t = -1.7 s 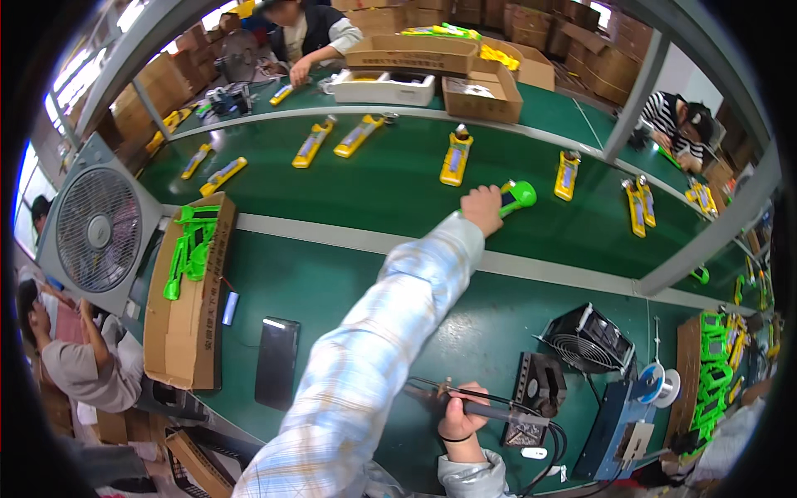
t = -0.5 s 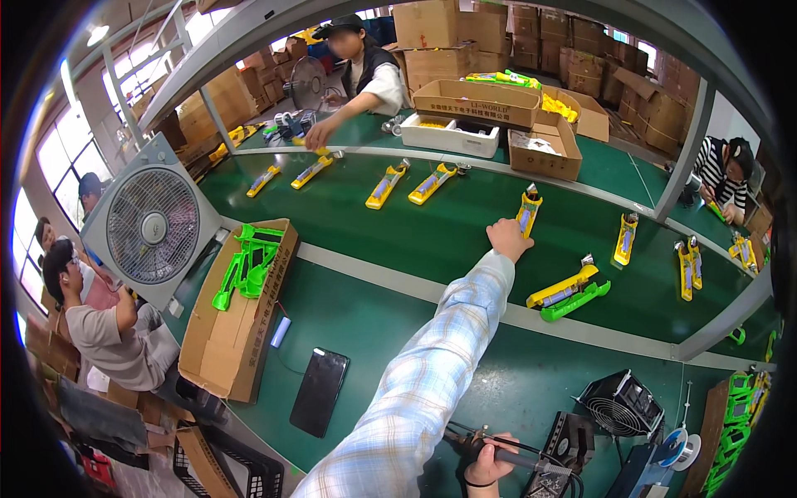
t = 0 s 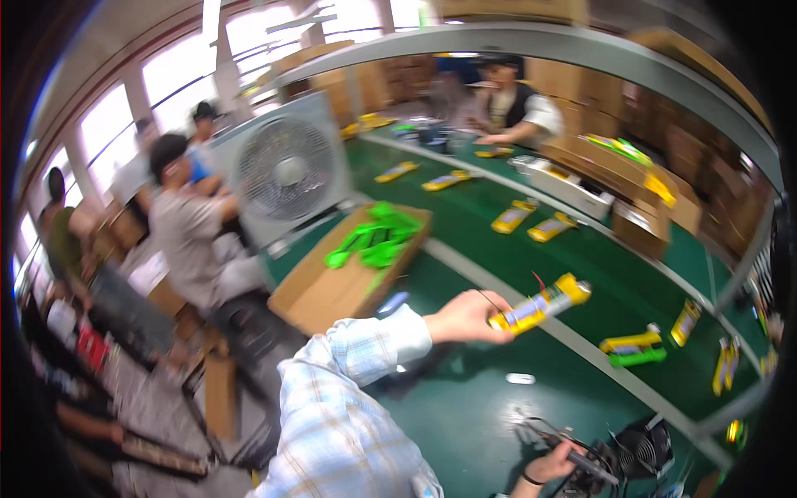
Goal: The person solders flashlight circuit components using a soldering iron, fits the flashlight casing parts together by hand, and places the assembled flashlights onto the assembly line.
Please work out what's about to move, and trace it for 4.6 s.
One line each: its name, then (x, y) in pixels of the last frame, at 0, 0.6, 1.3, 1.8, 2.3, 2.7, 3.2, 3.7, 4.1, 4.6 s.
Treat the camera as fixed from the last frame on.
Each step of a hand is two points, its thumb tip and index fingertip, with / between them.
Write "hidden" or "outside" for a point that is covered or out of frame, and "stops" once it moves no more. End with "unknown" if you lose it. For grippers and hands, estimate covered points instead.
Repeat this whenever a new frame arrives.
soldering iron with solder feed tube: (575, 458) (593, 468) (597, 460) (606, 464) (596, 472) (596, 484) (585, 483) (585, 480) (581, 471) (586, 469)
yellow flashlight body with battery and circuit board: (538, 308) (472, 475) (506, 464) stops
left hand: (508, 338)/(507, 317) (433, 463)/(456, 448) unknown
right hand: (567, 443)/(566, 441) (589, 448)/(586, 450) (595, 448)/(593, 447) (605, 450)/(603, 449) (605, 474)/(604, 464) (610, 487)/(604, 479) (596, 484)/(595, 480) (574, 473)/(577, 467) (571, 464)/(574, 458) (579, 460)/(575, 459)

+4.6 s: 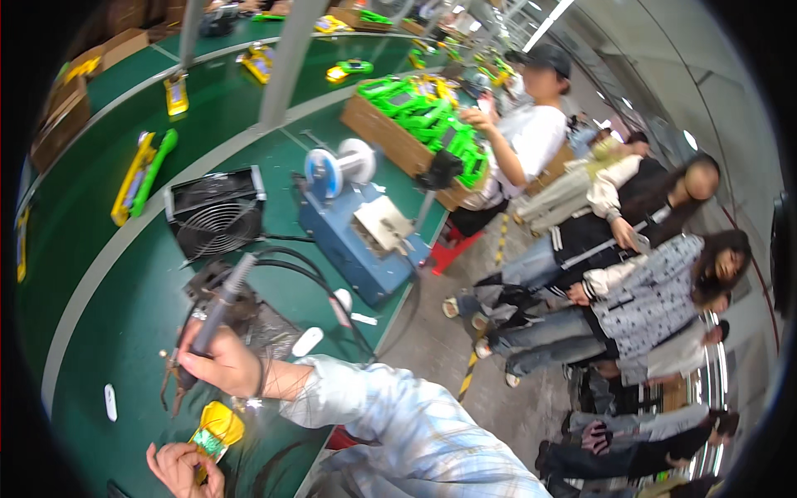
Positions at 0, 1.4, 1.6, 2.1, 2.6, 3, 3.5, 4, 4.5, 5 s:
soldering iron with solder feed tube: (203, 339) (224, 373) (237, 382) (216, 396) (219, 388) (229, 380) stops
left hand: (205, 458)/(199, 459) (223, 462)/(214, 461) (216, 457)/(207, 459) (217, 466)/(210, 468) stops
right hand: (183, 361)/(188, 358) (218, 383)/(221, 371) (228, 386)/(236, 366) (210, 409)/(218, 385) (216, 410)/(211, 390) (219, 394)/(212, 388) (218, 392)/(210, 385) stops

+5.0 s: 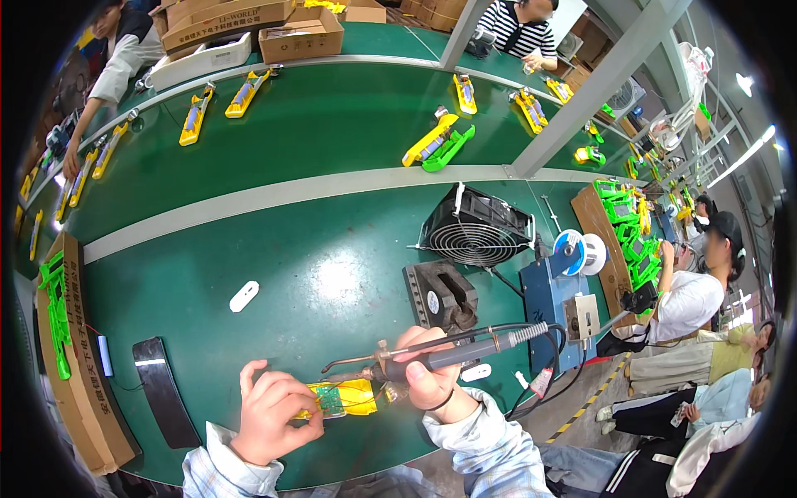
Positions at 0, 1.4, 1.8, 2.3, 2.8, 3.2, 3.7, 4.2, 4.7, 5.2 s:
soldering iron with solder feed tube: (423, 364) (427, 365) (426, 370) (428, 371) (415, 383) (411, 383) (406, 378) stops
right hand: (403, 366)/(399, 355) (402, 369)/(398, 361) (417, 386)/(414, 366) (441, 380)/(437, 361) (424, 393)/(429, 373) (417, 387)/(426, 369) (410, 380)/(419, 363) (412, 376)/(417, 362) (404, 365)/(420, 359) (417, 378)/(423, 360)

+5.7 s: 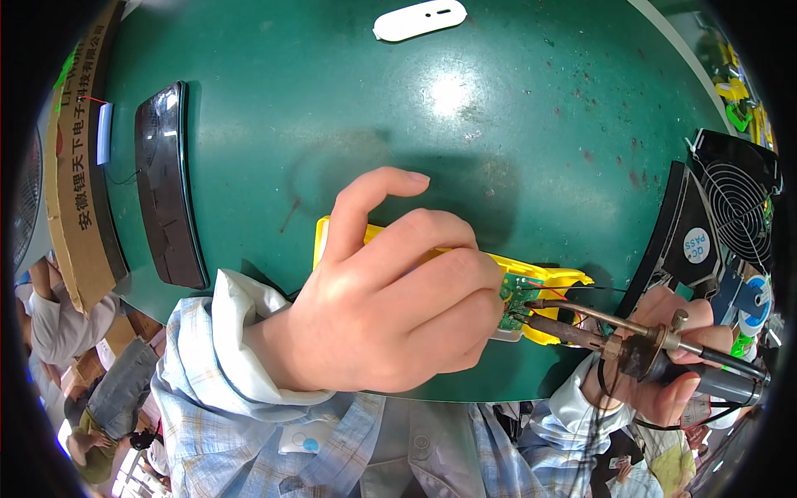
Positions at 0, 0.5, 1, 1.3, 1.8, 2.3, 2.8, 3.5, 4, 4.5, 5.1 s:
soldering iron with solder feed tube: (660, 365) (654, 370) (653, 365) (652, 363) (652, 373) (653, 374) (653, 377) (659, 360) (667, 344) (652, 368) (678, 362)
left hand: (466, 298)/(468, 309) (464, 295)/(465, 306) (462, 294)/(463, 304) (462, 294)/(464, 306) (460, 295)/(466, 307) (461, 298)/(466, 308) (460, 297)/(466, 309) (475, 297)/(469, 306) (483, 306)/(478, 308) (436, 312)/(443, 312) (458, 309)/(475, 302)
right hand: (679, 396)/(677, 357) (676, 407)/(677, 363) (680, 406)/(673, 362) (677, 392)/(673, 353) (673, 412)/(673, 370) (674, 410)/(675, 368) (678, 416)/(676, 372) (668, 372)/(655, 336) (679, 349)/(660, 322) (636, 365)/(644, 342) (706, 404)/(700, 351)

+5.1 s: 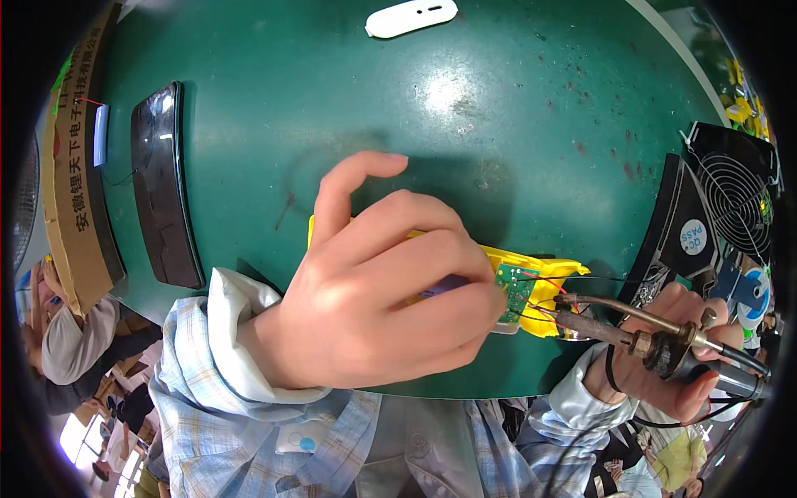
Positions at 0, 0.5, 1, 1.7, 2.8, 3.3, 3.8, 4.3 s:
soldering iron with solder feed tube: (679, 361) (679, 338) (689, 338) (670, 379) (653, 364) (664, 366) (658, 363) (661, 356)
yellow flashlight body with battery and circuit board: (503, 286) (503, 286) (466, 292) (461, 284) stops
left hand: (456, 307)/(473, 300) (316, 363)/(289, 369) (395, 330)/(403, 324) (452, 327)/(453, 328) (444, 325)/(456, 321) (453, 323)/(467, 322) stops
right hand: (707, 403)/(700, 350) (710, 357)/(689, 317) (712, 350)/(696, 315) (691, 412)/(687, 359) (678, 393)/(672, 347) (685, 392)/(681, 358) (678, 394)/(673, 360) (683, 375)/(676, 340)

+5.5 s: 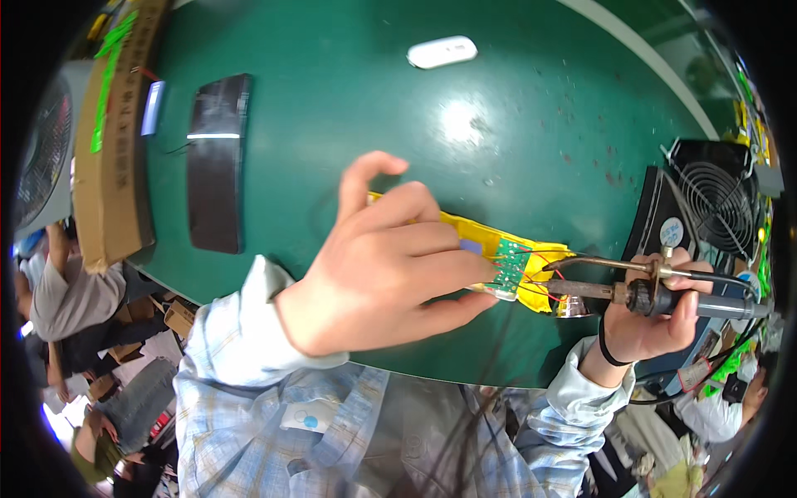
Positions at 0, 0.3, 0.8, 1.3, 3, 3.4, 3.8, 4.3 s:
soldering iron with solder feed tube: (663, 300) (662, 261) (666, 242) (672, 224) (672, 221) (675, 248) (674, 242) (662, 238)
green flashlight cover: (100, 115) (100, 115) (100, 115) (100, 115) hidden (468, 8) (422, 78) (423, 108)
left hand: (465, 290)/(481, 273) (370, 241)/(366, 224) (243, 231)/(187, 176) (96, 139)/(98, 127) unknown
right hand: (695, 303)/(671, 287) (691, 269)/(669, 256) (689, 237)/(671, 225) (683, 222)/(671, 210) (643, 214)/(625, 204) (680, 252)/(655, 236) (676, 251)/(653, 234) (659, 245)/(644, 229)

